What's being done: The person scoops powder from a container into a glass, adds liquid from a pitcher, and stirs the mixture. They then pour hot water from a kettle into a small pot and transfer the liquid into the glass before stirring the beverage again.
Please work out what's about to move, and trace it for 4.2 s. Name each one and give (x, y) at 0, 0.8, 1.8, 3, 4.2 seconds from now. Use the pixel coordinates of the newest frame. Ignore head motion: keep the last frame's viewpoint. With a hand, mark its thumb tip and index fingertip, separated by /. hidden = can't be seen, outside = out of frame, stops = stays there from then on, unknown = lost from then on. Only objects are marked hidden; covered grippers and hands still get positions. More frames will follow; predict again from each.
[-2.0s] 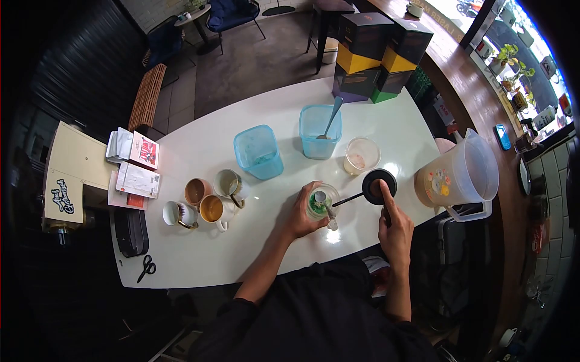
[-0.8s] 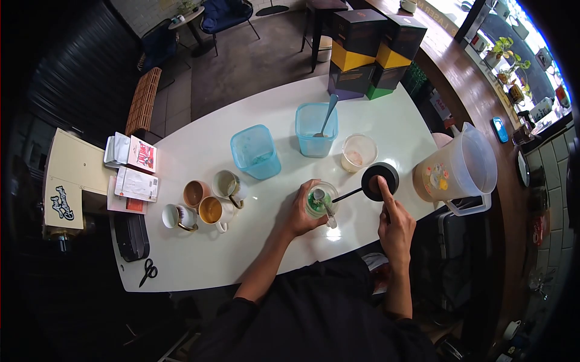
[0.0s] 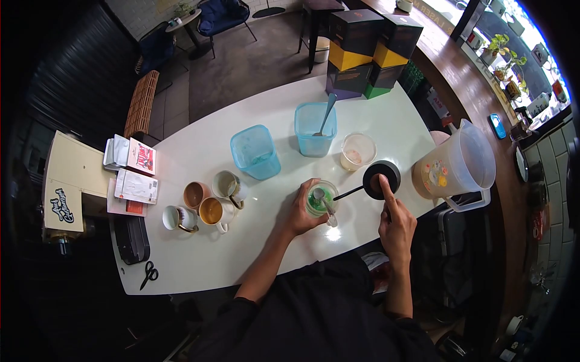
small black gooseneck pot: (381, 181) (378, 182) (382, 179) (383, 176) (378, 168)
right hand: (390, 209)/(384, 174) (385, 209)/(381, 175) (389, 210)/(385, 173) (390, 204)/(385, 170) (386, 197)/(380, 164)

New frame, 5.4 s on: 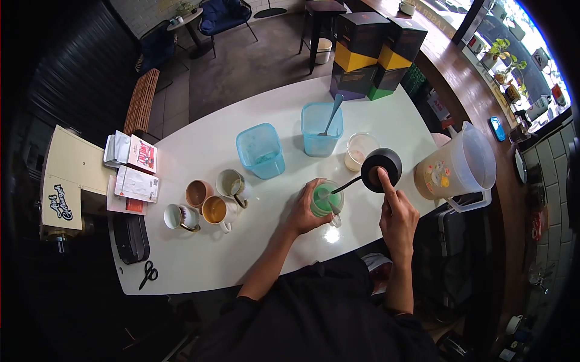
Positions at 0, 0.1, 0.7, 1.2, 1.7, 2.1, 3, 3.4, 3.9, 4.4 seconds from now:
clear glass mug with handle: (326, 199) (327, 199) (326, 199) (329, 197) (335, 188) (340, 188) (382, 184) (385, 179) (387, 179) (381, 183)
small black gooseneck pot: (382, 169) (383, 169) (383, 170) (388, 170) (396, 167) (400, 170) (437, 162) (437, 155) (433, 155) (431, 155)
round black lid with wooden knob: (379, 174) (380, 174) (381, 175) (388, 172) (396, 168) (402, 169) (431, 163) (430, 156) (426, 156) (424, 158)
small metal spoon: (329, 203) (329, 203) (329, 203) (335, 202) (343, 192) (349, 193) (388, 190) (391, 185) stops
left hand: (332, 214)/(323, 178) (332, 214)/(323, 178) (333, 214)/(322, 178) (337, 210)/(323, 177) (345, 199)/(329, 169) (350, 198)/(335, 171) (392, 194)/(378, 167) (395, 190)/(382, 162) (398, 192)/(378, 160) (383, 195)/(371, 167)
right hand: (388, 199)/(382, 167) (390, 199)/(382, 168) (390, 200)/(383, 168) (394, 198)/(389, 166) (402, 195)/(399, 162) (405, 198)/(405, 163) (441, 188)/(434, 156) (441, 180)/(431, 149) (436, 177)/(428, 150) (434, 178)/(425, 153)

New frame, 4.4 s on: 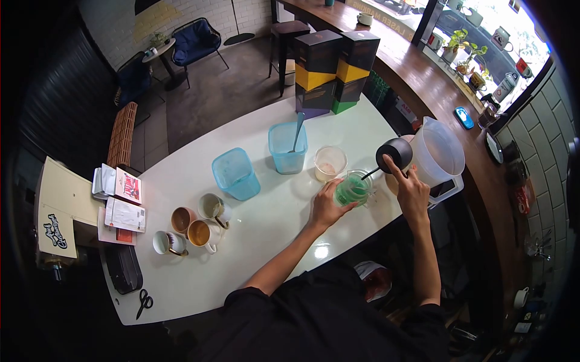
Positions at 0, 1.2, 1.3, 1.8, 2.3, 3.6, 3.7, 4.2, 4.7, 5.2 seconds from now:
clear glass mug with handle: (353, 189) (355, 188) (355, 187) (356, 188) (355, 187) (354, 188) (354, 188) (357, 187) (334, 203) (313, 203)
small black gooseneck pot: (394, 155) (393, 155) (393, 154) (390, 155) (390, 156) (390, 157) (388, 159) (386, 160) (375, 163) (368, 178)
round black lid with wooden knob: (388, 158) (387, 160) (386, 160) (384, 161) (384, 161) (384, 162) (384, 162) (388, 157) (379, 156) (373, 171)
small metal spoon: (361, 192) (361, 192) (361, 192) (361, 192) (361, 192) (361, 192) (361, 192) (365, 189) (342, 205) (321, 205)
left hand: (356, 201)/(341, 176) (362, 198)/(347, 170) (362, 198)/(346, 170) (361, 198)/(346, 170) (362, 198)/(346, 171) (362, 199)/(346, 171) (362, 199)/(346, 170) (366, 196)/(349, 170) (342, 209)/(328, 189) (324, 211)/(307, 188)
right hand: (401, 175)/(387, 153) (403, 178)/(385, 156) (403, 179)/(385, 156) (400, 179)/(382, 157) (401, 179)/(383, 157) (400, 180)/(383, 158) (398, 180)/(384, 156) (394, 178)/(393, 148) (382, 178)/(385, 147) (379, 190)/(378, 162)

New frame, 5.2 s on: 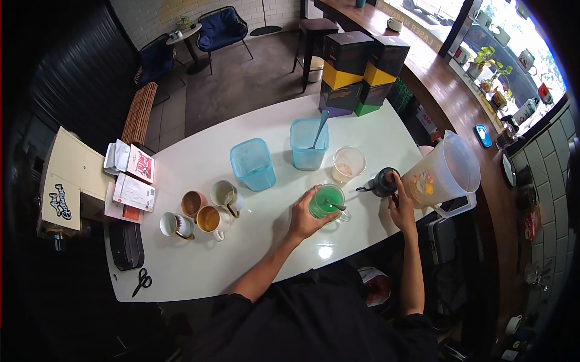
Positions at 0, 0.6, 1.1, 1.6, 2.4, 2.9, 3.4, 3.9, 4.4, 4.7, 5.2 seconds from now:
small metal spoon: (335, 205) (335, 206) (334, 202) (327, 197) (328, 193) (338, 197) (332, 203) (335, 194) (332, 209) (335, 196) (330, 209)
right hand: (393, 197)/(396, 169) (381, 202)/(389, 186) (339, 205)/(348, 212) (334, 196)/(338, 198) (338, 193)/(340, 193) (347, 195)/(347, 195) (337, 202)/(341, 202) (345, 197)/(345, 195) (346, 210)/(345, 207) (346, 202)/(345, 197) (343, 210)/(342, 208)

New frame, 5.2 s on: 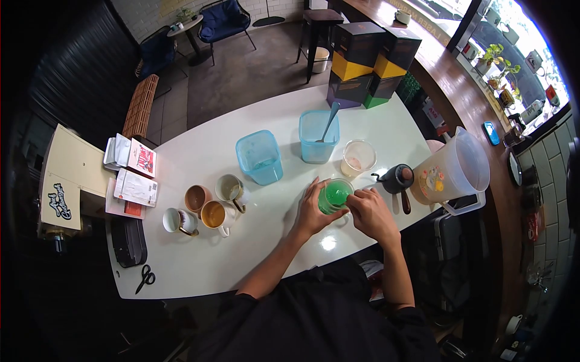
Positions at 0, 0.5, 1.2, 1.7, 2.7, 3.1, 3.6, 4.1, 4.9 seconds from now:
small metal spoon: (340, 205) (336, 193) (347, 197) (343, 188) (345, 201) (346, 192) stops
right hand: (353, 206)/(353, 203) (347, 195)/(347, 193) (355, 195)/(354, 192) (351, 189)/(351, 186) (347, 203)/(349, 197) (423, 203)/(429, 190) (481, 200)/(472, 198) (480, 195)/(467, 209) (481, 201)/(466, 212)

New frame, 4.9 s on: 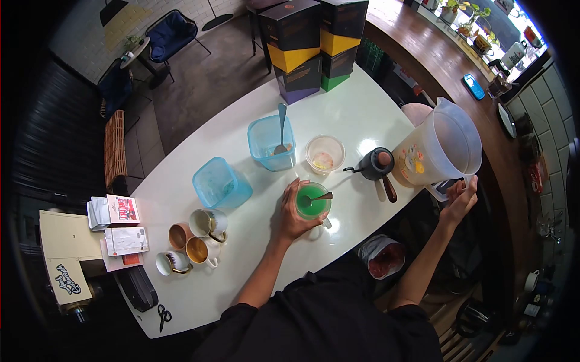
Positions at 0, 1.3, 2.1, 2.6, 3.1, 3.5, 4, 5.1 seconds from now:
small black gooseneck pot: (375, 165) (375, 165) (375, 165) (375, 165) (375, 165) (376, 164) (384, 174) (428, 308)
round black lid with wooden knob: (382, 159) (384, 160) (381, 220) (355, 213) stops
left hand: (325, 212)/(302, 177) (318, 217)/(298, 181) (306, 216)/(286, 183) (301, 217)/(284, 191) (300, 217)/(287, 193) (296, 213)/(286, 193) (304, 228)/(300, 213) (415, 324)/(411, 326)
right hand: (476, 175)/(460, 189) (383, 164)/(393, 155) (380, 223)/(390, 218) (352, 216)/(363, 212) (375, 202)/(386, 197) (382, 188)/(391, 194) (389, 197)/(390, 203) (402, 322)/(410, 317)

